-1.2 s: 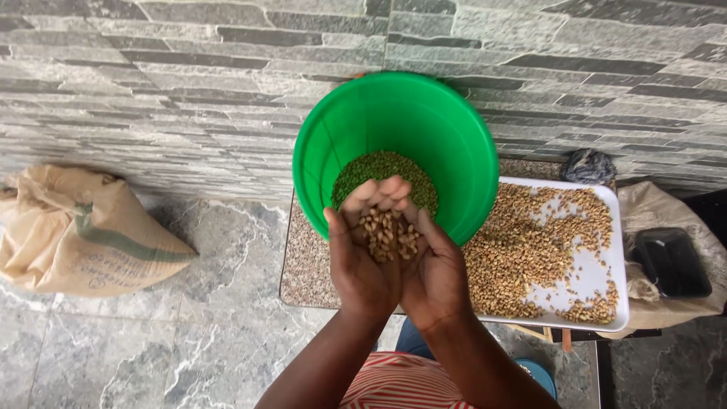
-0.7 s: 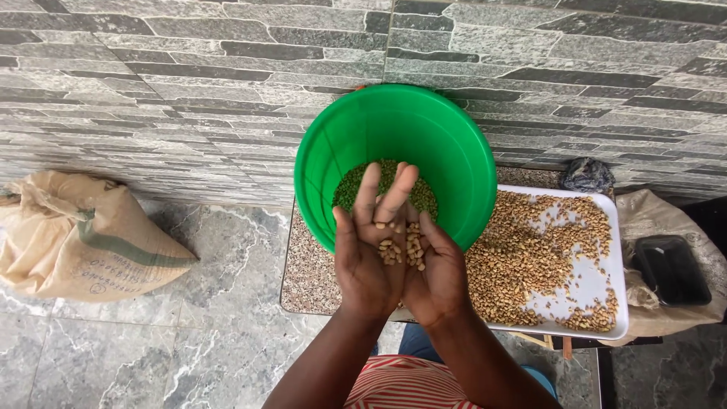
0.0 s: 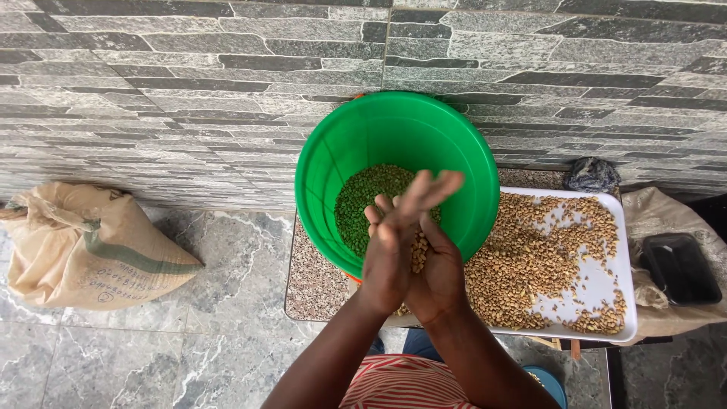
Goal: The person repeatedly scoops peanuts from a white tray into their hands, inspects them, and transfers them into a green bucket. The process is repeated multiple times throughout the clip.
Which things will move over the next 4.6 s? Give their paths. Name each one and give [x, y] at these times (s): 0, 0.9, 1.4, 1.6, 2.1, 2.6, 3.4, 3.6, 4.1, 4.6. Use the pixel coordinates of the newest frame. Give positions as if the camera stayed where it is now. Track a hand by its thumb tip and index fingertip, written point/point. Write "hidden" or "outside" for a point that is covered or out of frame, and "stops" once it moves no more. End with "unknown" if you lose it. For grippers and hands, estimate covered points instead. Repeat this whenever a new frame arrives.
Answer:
handful of peanuts: [418, 252] [419, 230] [420, 229] [422, 230] [418, 229] [420, 231] [421, 232] [419, 233] [419, 232] [411, 223]
left hand: [380, 228]/[419, 171] [407, 249]/[406, 237] [396, 237]/[399, 228] [379, 272]/[378, 265] [400, 316]/[385, 314] [417, 259]/[412, 243] [399, 245]/[401, 241] [389, 310]/[387, 315] [393, 335]/[401, 329] [380, 198]/[413, 167]
right hand: [428, 214]/[392, 198] [441, 197]/[400, 179] [442, 196]/[403, 182] [446, 196]/[405, 181] [444, 195]/[401, 180] [453, 194]/[403, 180] [451, 196]/[402, 182] [441, 198]/[402, 182] [440, 198]/[402, 181] [487, 184]/[425, 173]

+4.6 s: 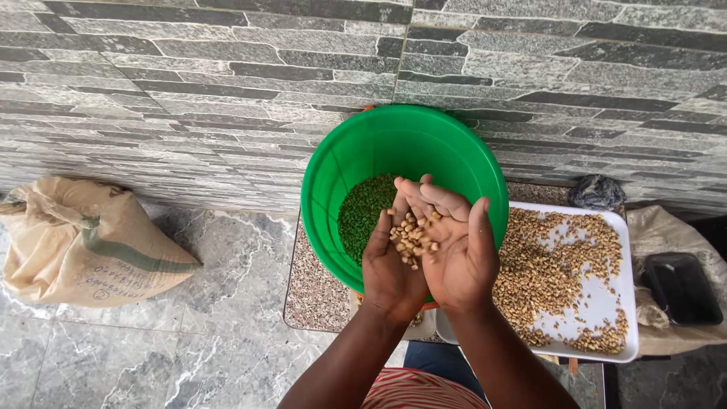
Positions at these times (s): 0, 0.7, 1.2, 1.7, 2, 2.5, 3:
loose pile of peanuts: [538, 276] [538, 276] [538, 276] [538, 276] [568, 269] [566, 267] [604, 279]
left hand: [382, 210]/[415, 178] [376, 205]/[408, 174] [405, 209]/[407, 170] [450, 225]/[445, 179] [541, 279]/[549, 274] [455, 274]/[461, 269] [475, 268]/[479, 262]
right hand: [490, 202]/[428, 189] [404, 221]/[427, 164] [454, 204]/[455, 177] [548, 274]/[584, 271] [521, 273]/[553, 263] [448, 252]/[452, 239] [520, 243]/[522, 249]

